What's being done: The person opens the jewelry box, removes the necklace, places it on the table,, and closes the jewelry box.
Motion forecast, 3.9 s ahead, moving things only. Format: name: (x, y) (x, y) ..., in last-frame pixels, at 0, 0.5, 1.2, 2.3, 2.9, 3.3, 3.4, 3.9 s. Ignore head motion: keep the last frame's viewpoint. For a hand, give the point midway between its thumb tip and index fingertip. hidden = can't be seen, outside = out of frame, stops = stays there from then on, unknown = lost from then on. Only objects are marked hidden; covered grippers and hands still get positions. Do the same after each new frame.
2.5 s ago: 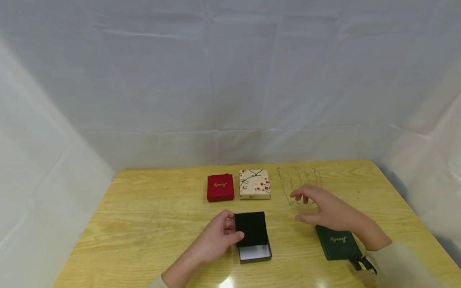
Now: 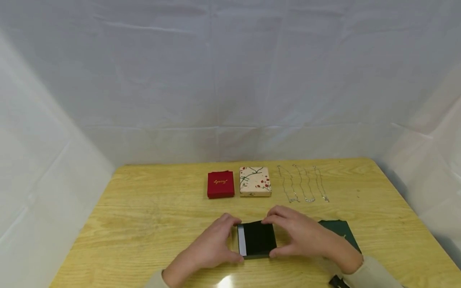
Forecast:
right hand: (258, 235) (253, 237) (252, 237) (252, 235) (273, 226) (297, 225) (302, 226) (321, 235)

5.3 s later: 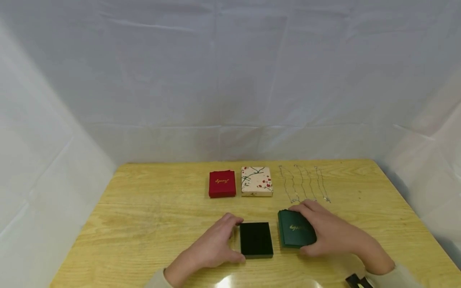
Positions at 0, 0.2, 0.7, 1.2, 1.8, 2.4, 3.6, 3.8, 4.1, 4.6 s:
green jewelry box lid: (297, 228) (284, 230) (260, 234) (256, 235) (256, 237) (257, 238) (256, 239) (257, 239) (256, 240) (260, 236)
right hand: (284, 227) (272, 228) (251, 232) (246, 233) (246, 235) (246, 236) (246, 236) (245, 236) (246, 236) (249, 231)

